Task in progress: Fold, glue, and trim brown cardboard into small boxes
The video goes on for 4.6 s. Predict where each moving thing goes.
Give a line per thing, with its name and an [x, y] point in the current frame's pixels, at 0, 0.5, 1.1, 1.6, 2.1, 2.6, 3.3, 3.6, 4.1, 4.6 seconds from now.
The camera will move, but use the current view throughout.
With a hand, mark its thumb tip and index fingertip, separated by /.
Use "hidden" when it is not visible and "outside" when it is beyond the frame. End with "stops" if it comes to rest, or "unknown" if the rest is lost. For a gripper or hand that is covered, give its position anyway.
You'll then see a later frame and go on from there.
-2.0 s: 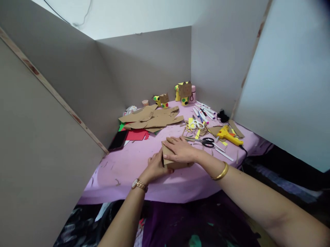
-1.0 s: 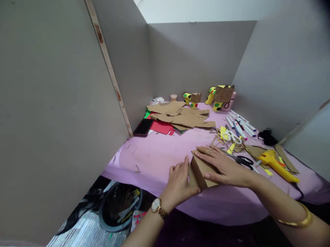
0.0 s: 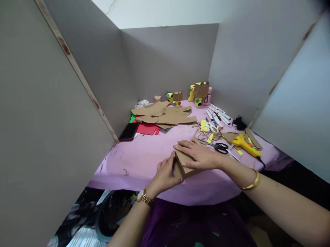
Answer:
small brown cardboard box: [186, 161] [185, 158] [184, 158] [184, 158] [186, 159] [188, 161] [198, 141] [195, 155] [190, 160] [186, 159]
flat brown cardboard cutout with legs: [177, 172] hidden hidden hidden [176, 172] [176, 172] [183, 166] [187, 171] [188, 176] [185, 175]
left hand: [183, 180]/[176, 150] [188, 174]/[173, 143] [188, 172]/[173, 144] [187, 174]/[173, 143] [187, 169]/[172, 140] [172, 164]/[167, 152] [192, 191]/[172, 163] [192, 194]/[177, 167] [186, 193]/[178, 169] [177, 186]/[178, 167]
right hand: [181, 167]/[175, 148] [181, 165]/[175, 147] [181, 164]/[175, 148] [181, 164]/[175, 148] [181, 165]/[174, 148] [183, 172]/[175, 147] [198, 142]/[198, 118] [194, 156]/[193, 131] [182, 167]/[183, 142] [180, 160]/[180, 143]

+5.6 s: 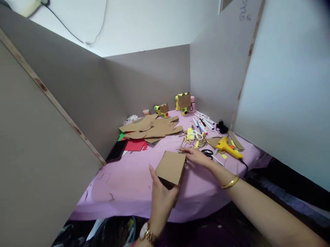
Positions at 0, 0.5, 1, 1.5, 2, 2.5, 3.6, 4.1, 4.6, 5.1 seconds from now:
small brown cardboard box: [171, 169] [173, 170] [169, 177] [170, 179] [171, 180] [168, 180] [169, 174] [166, 171] [166, 172] [169, 172]
flat brown cardboard cutout with legs: hidden hidden hidden [167, 195] [172, 194] [173, 193] [169, 190] [161, 186] [170, 180] [178, 175]
left hand: [178, 180]/[147, 165] [178, 183]/[151, 163] [178, 184]/[149, 165] [158, 210]/[161, 211] [160, 190]/[157, 171] [176, 193]/[152, 171] [172, 200]/[173, 213] [158, 194]/[154, 193] unknown
right hand: [179, 155]/[178, 150] [184, 163]/[183, 158] [162, 178]/[158, 163] [162, 183]/[161, 165] [165, 183]/[162, 165] [163, 182]/[159, 165] [164, 178]/[159, 165] [159, 171]/[158, 160] [159, 170]/[158, 160] [161, 161]/[160, 154]

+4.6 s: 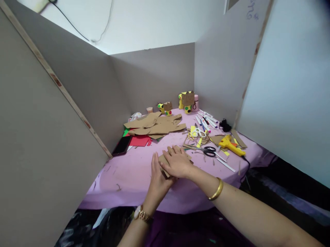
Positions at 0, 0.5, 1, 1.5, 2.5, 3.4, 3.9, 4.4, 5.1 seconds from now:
small brown cardboard box: [170, 165] [173, 166] [176, 162] [176, 162] [176, 163] [174, 161] [175, 160] [179, 162] [179, 162]
flat brown cardboard cutout with legs: [174, 173] [181, 169] [188, 166] [189, 165] [189, 165] [189, 167] [189, 168] [193, 170] [194, 169]
right hand: [163, 164]/[162, 154] [165, 155]/[165, 149] [188, 159]/[187, 155] [187, 160]/[187, 156] [192, 172]/[183, 144] [189, 166]/[180, 146] [183, 156]/[181, 153] [195, 167]/[190, 157] [191, 163]/[190, 158]

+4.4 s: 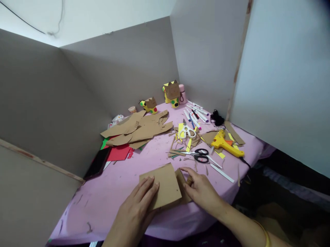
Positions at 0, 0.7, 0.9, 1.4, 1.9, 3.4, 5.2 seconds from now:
small brown cardboard box: [162, 187] [162, 187] [163, 187] [157, 196] [164, 195] [159, 193] [160, 189]
flat brown cardboard cutout with legs: [183, 191] [183, 190] [184, 191] [169, 198] [156, 205] [163, 208] [183, 189]
left hand: [156, 202]/[158, 184] [156, 202]/[159, 184] [156, 202]/[159, 184] [158, 213]/[153, 183] [152, 233]/[148, 200] [161, 216]/[157, 177] [154, 191]/[162, 193]
right hand: [185, 184]/[179, 170] [179, 180]/[179, 172] [183, 175]/[181, 169] [163, 221]/[146, 176] [173, 205]/[152, 180] [161, 217]/[147, 180] unknown

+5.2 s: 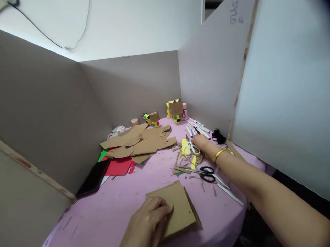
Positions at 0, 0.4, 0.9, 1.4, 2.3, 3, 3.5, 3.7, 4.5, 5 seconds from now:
small brown cardboard box: [172, 209] [172, 207] [175, 211] [177, 210] [177, 210] [176, 209] [176, 210] [175, 209] [175, 212] [177, 216]
blue pencil with red end: hidden [203, 147] [227, 189] [220, 197] [209, 196] [209, 207] [225, 225] [217, 202] [226, 238] outside
left hand: [166, 212]/[174, 214] [167, 213]/[174, 210] [169, 212]/[175, 210] [171, 212]/[176, 208] [169, 211]/[176, 207] [169, 211]/[176, 207] [168, 211]/[176, 207] [169, 211]/[176, 207] [170, 212]/[176, 208] [173, 215]/[179, 212]

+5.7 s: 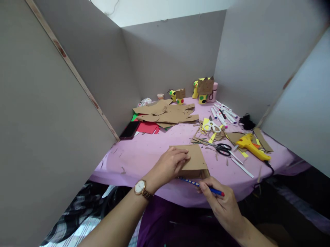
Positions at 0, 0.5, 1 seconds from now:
blue pencil with red end: [202, 186] [224, 185] [225, 188]
right hand: [203, 184]/[200, 193] [224, 181]/[220, 190] [225, 185]/[220, 194]

